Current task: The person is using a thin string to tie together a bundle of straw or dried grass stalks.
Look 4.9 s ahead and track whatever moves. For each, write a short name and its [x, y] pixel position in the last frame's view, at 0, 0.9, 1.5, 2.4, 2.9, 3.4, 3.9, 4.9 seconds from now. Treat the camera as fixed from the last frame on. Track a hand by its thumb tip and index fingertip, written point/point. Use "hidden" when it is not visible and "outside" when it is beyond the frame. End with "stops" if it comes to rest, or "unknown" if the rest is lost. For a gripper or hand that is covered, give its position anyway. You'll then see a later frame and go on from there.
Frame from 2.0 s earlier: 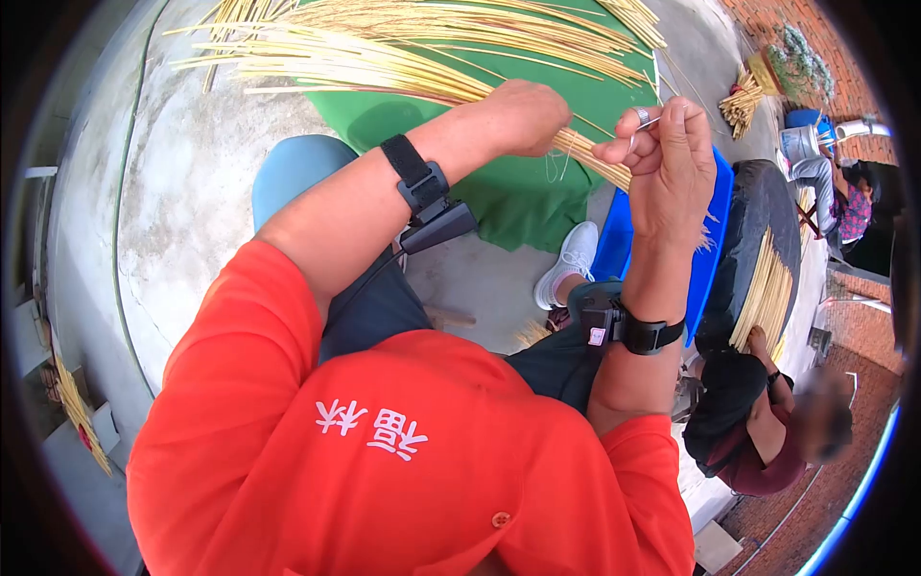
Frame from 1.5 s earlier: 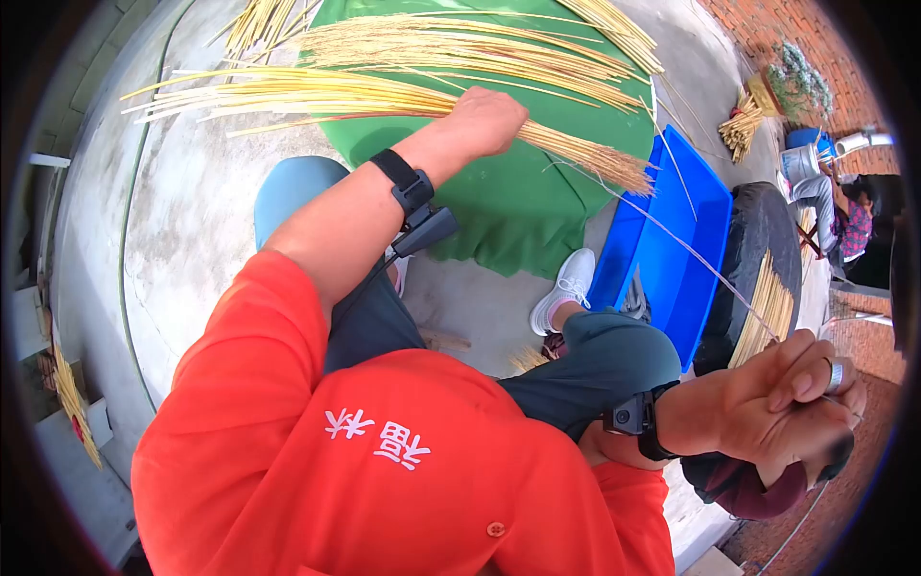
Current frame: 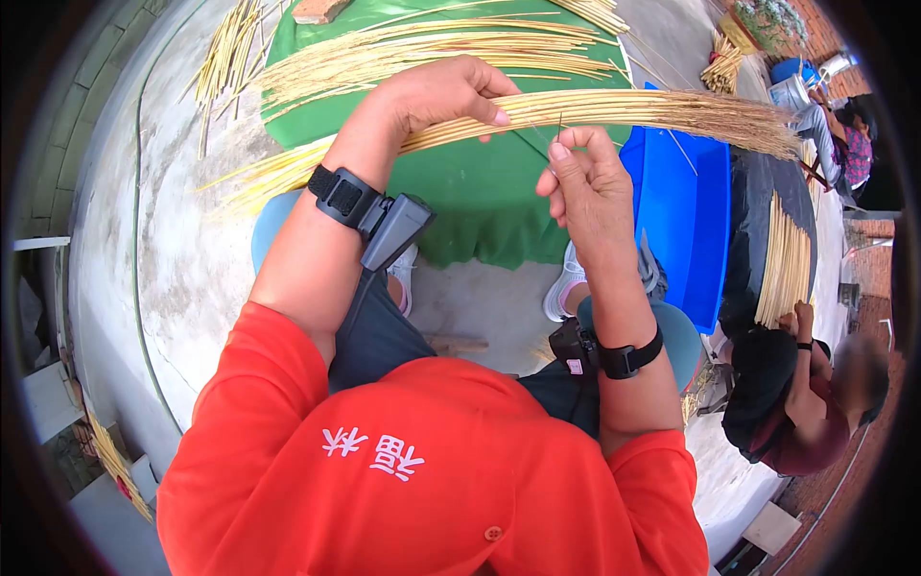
bundle of straw stalks: [518, 111] [518, 117] [517, 116] [517, 122] [512, 121] [520, 131] [527, 142] [457, 158]
thin string with needle: [547, 144] [532, 161] [533, 149] [530, 145] [529, 143] [531, 168] [525, 201] [557, 135]
left hand: [507, 122]/[524, 111] [508, 122]/[522, 121] [509, 127]/[524, 117] [509, 129]/[524, 122] [506, 125]/[523, 116] [515, 133]/[533, 127] [526, 145]/[542, 133] [515, 183]/[527, 168]
right hand: [554, 144]/[554, 144] [543, 161]/[539, 162] [543, 157]/[536, 158] [537, 154]/[529, 150] [534, 157]/[528, 152] [535, 154]/[529, 155] [544, 143]/[536, 134] [587, 81]/[593, 86]

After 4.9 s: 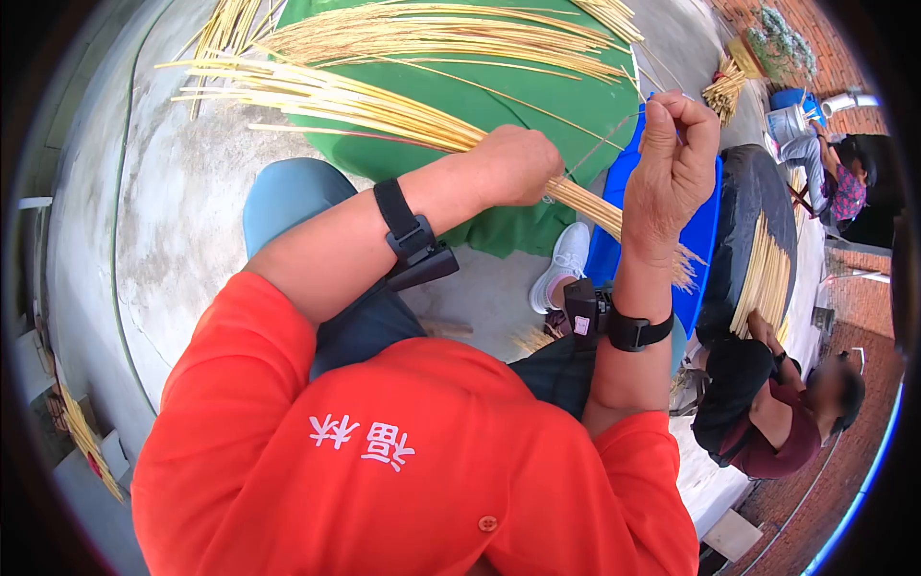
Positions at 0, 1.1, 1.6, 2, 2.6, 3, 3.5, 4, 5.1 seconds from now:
bundle of straw stalks: [482, 145] [506, 61] [491, 51] [486, 51] [543, 101] [550, 115] stops
thin string with needle: [604, 144] [697, 187] [682, 206] [684, 228] [588, 157] [554, 150] [551, 152] [550, 159] [538, 170]
left hand: [538, 177]/[549, 164] [520, 74]/[509, 45] [503, 65]/[489, 44] [503, 62]/[495, 38] [529, 114]/[539, 99] [547, 125]/[559, 120] stops
right hand: [641, 102]/[644, 107] [823, 462]/[815, 456] [810, 481]/[807, 467] [793, 513]/[791, 490] [620, 152]/[613, 147] [566, 157]/[557, 154] [565, 158]/[554, 154] [566, 160]/[557, 160] [568, 162]/[559, 163]

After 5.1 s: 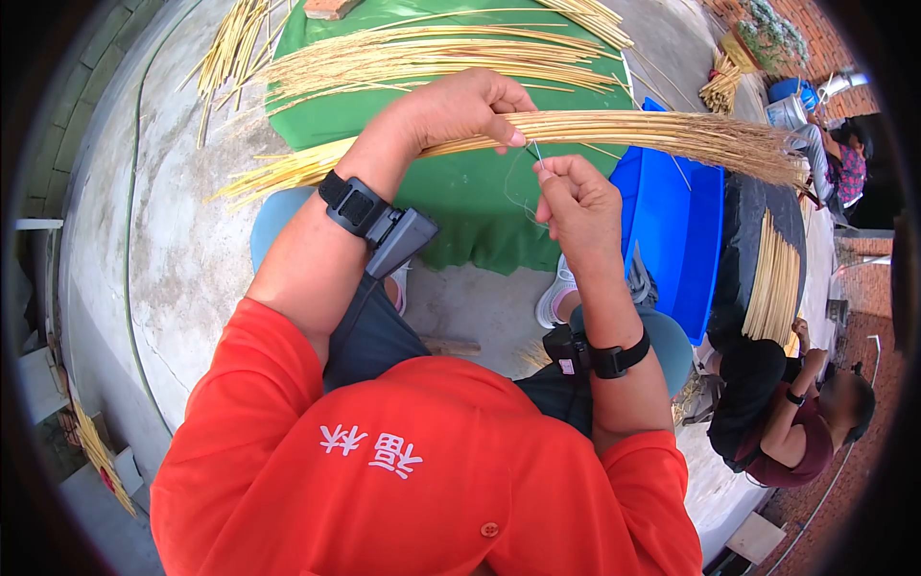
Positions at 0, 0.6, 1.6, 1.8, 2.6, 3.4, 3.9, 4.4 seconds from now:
bundle of straw stalks: [525, 127] [522, 121] [525, 132] [525, 132] [526, 139] [523, 131] [524, 144] [502, 153]
thin string with needle: [512, 180] [506, 181] [515, 193] [509, 198] [511, 202] [532, 164] [515, 186] [540, 158]
left hand: [520, 140]/[536, 128] [519, 134]/[532, 118] [522, 134]/[545, 133] [519, 136]/[542, 130] [517, 141]/[541, 133] [512, 142]/[532, 115] [530, 156]/[542, 109] [532, 167]/[529, 150]
right hand: [542, 169]/[534, 171] [538, 164]/[532, 156] [538, 160]/[531, 158] [533, 158]/[526, 158] [532, 154]/[528, 158] [574, 162]/[579, 155] [543, 156]/[554, 153] [541, 150]/[551, 149]

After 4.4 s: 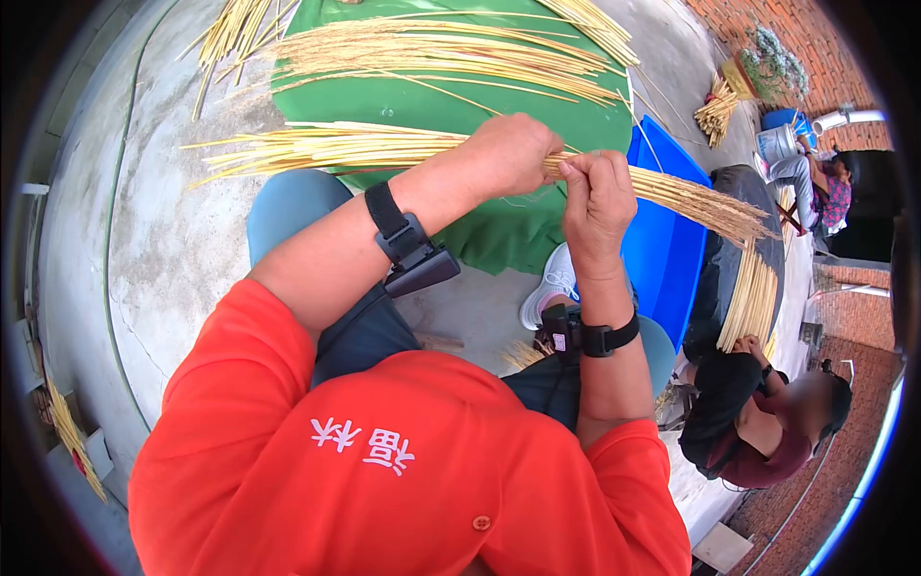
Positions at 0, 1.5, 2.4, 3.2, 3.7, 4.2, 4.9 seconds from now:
bundle of straw stalks: [525, 160] [482, 55] [524, 104] [546, 127] stops
thin string with needle: [564, 170] [659, 218] [623, 223] [559, 168] [553, 173] [552, 196] [541, 204]
left hand: [550, 176]/[548, 159] [485, 74]/[473, 52] [500, 124]/[515, 85] [536, 135]/[540, 131] [540, 142]/[550, 136] stops
right hand: [566, 162]/[576, 163] [808, 451]/[799, 445] [751, 227]/[749, 218] [574, 181]/[571, 175] [558, 177]/[552, 177] [563, 174]/[559, 174] [554, 176]/[550, 176]

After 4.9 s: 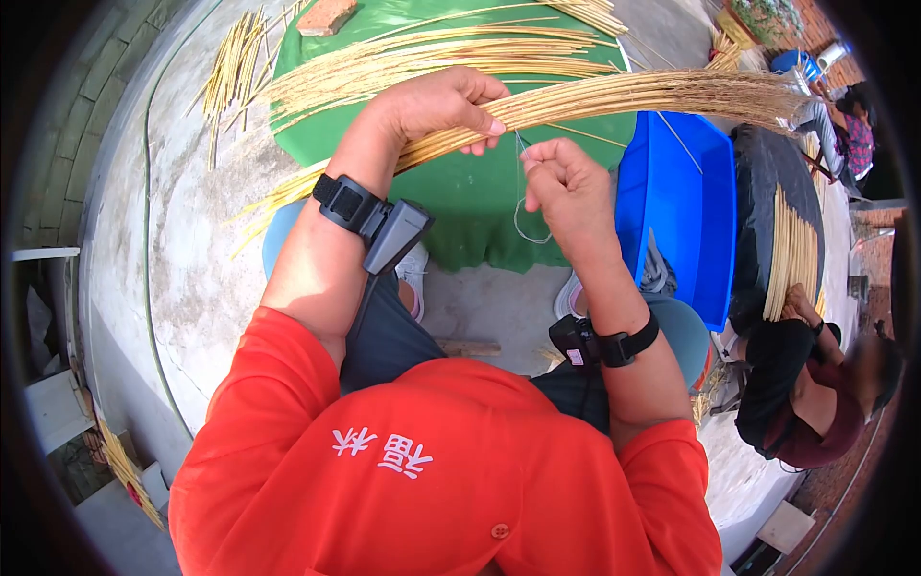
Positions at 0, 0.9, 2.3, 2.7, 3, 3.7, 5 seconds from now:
bundle of straw stalks: [511, 112] [491, 86] [561, 55] [409, 33] [447, 7] [460, 82] [569, 4]
thin string with needle: [520, 194] [513, 172] [581, 198] [495, 176] [493, 155] [464, 175] [525, 101]
left hand: [508, 126]/[510, 125] [490, 101]/[491, 76] [590, 79]/[579, 48] outside/[414, 3] outside outside/[441, 5] [525, 118]/[512, 120]
right hand: [527, 163]/[524, 164] [546, 173]/[542, 170] [666, 105]/[650, 99] [585, 154]/[633, 94] [552, 193]/[569, 151] [505, 217]/[501, 175] [540, 167]/[560, 156]

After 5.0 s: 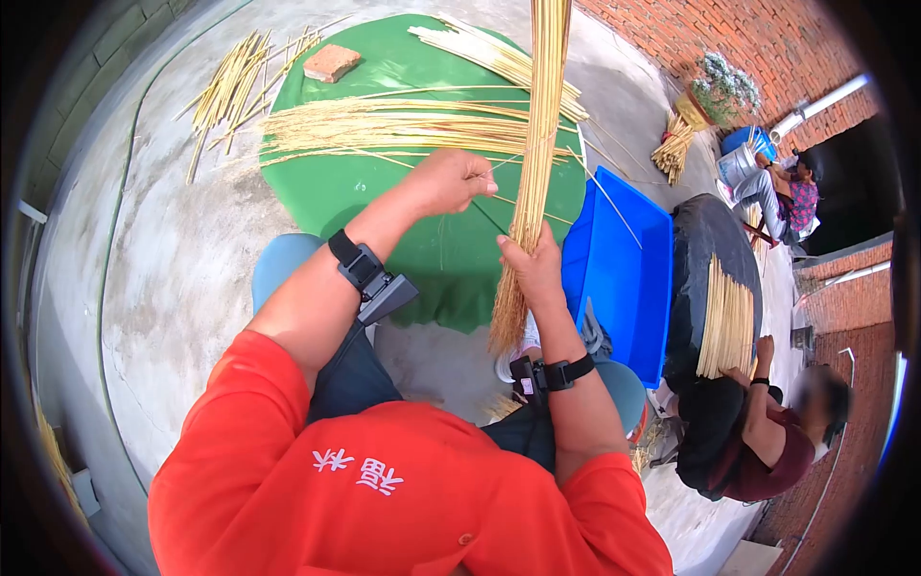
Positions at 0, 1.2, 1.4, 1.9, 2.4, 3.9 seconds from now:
bundle of straw stalks: [545, 101] [508, 116] [497, 104] [453, 117] [474, 121] [482, 175]
thin string with needle: [498, 180] [516, 245] [536, 250] [535, 161] [502, 217] [486, 225]
left hand: [496, 194]/[485, 194] [497, 174]/[496, 156] [493, 166]/[490, 147] [477, 141]/[469, 131] [437, 159]/[431, 128] [478, 126]/[469, 126]
right hand: [500, 235]/[517, 228] [505, 231]/[485, 193] [568, 211]/[487, 219] [578, 202]/[558, 223] [536, 200]/[565, 180] [502, 206]/[515, 196]

